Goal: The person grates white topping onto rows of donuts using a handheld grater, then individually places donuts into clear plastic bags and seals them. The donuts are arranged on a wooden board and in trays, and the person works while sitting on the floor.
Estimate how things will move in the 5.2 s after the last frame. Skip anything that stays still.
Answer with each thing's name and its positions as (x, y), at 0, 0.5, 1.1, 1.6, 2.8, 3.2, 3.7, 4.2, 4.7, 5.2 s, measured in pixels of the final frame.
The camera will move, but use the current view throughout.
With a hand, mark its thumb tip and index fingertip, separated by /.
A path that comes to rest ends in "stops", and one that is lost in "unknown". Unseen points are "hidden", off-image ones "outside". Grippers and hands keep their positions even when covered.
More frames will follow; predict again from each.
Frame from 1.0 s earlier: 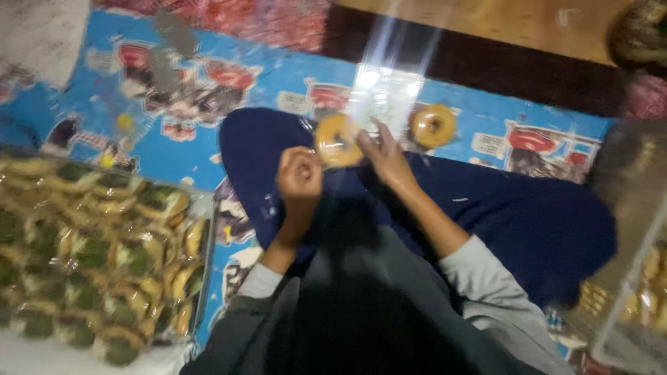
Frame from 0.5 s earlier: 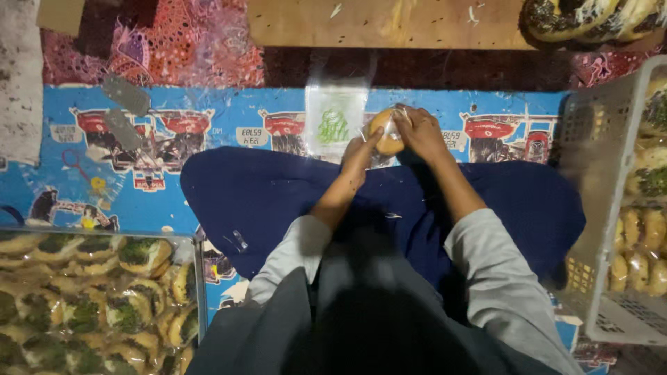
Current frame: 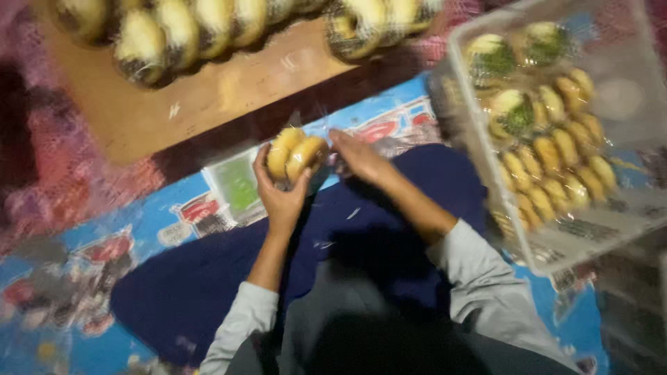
wrapped donut: (283, 154) (639, 34) hidden hidden hidden hidden hidden hidden hidden hidden
wrapped donut: (306, 159) (606, 41) hidden hidden hidden hidden hidden hidden hidden hidden
chocolate and cheese donut: (142, 48) (142, 48) (142, 48) (142, 48) (142, 48) (145, 51) (140, 165) (146, 164) (162, 318) (173, 331)
clear plastic bag with green logo: (238, 184) (238, 184) (242, 183) (245, 185) (130, 152) (112, 143) (116, 157) (141, 165) (158, 314) (171, 330)
left hand: (306, 169)/(268, 146) (368, 164)/(367, 144) (225, 169)/(223, 165) (229, 177)/(231, 173) (109, 138)/(95, 132) (81, 155)/(91, 145) (87, 179)/(96, 138) (216, 188)/(201, 180) (126, 318)/(132, 305) (151, 319)/(149, 312)
right hand: (335, 147)/(328, 128) outside/(652, 13) (420, 91)/(422, 76) (242, 153)/(250, 136) (172, 169)/(144, 166) (170, 77)/(139, 2) (158, 189)/(133, 132) (190, 173)/(160, 133) (181, 282)/(176, 273) (151, 296)/(132, 292)

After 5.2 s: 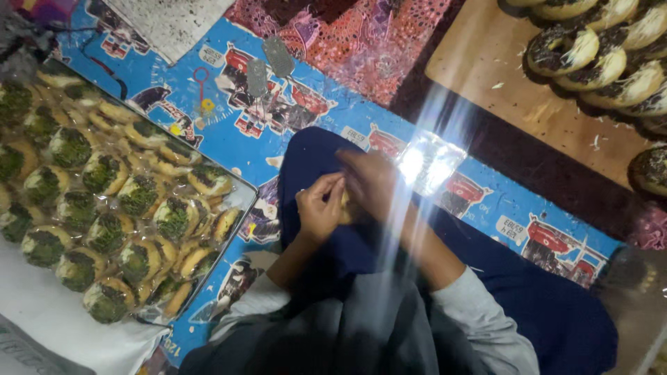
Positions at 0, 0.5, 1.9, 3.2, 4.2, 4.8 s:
chocolate and cheese donut: (345, 205) hidden (384, 168) (499, 202) stops
clear plastic bag with green logo: (345, 203) hidden (384, 168) (499, 202) stops
clear plastic bag with green logo: (428, 165) (428, 165) (428, 165) (439, 173) (532, 118) (460, 75)
left hand: (339, 183)/(340, 177) (337, 176)/(338, 169) (368, 173)/(366, 174) (437, 149)/(446, 148) (509, 155)/(520, 145) (442, 58)/(458, 51)
right hand: (357, 170)/(355, 156) (348, 176)/(346, 151) (405, 176)/(409, 178) (471, 156)/(485, 151) (513, 129)/(540, 101) (562, 89)/(631, 36)

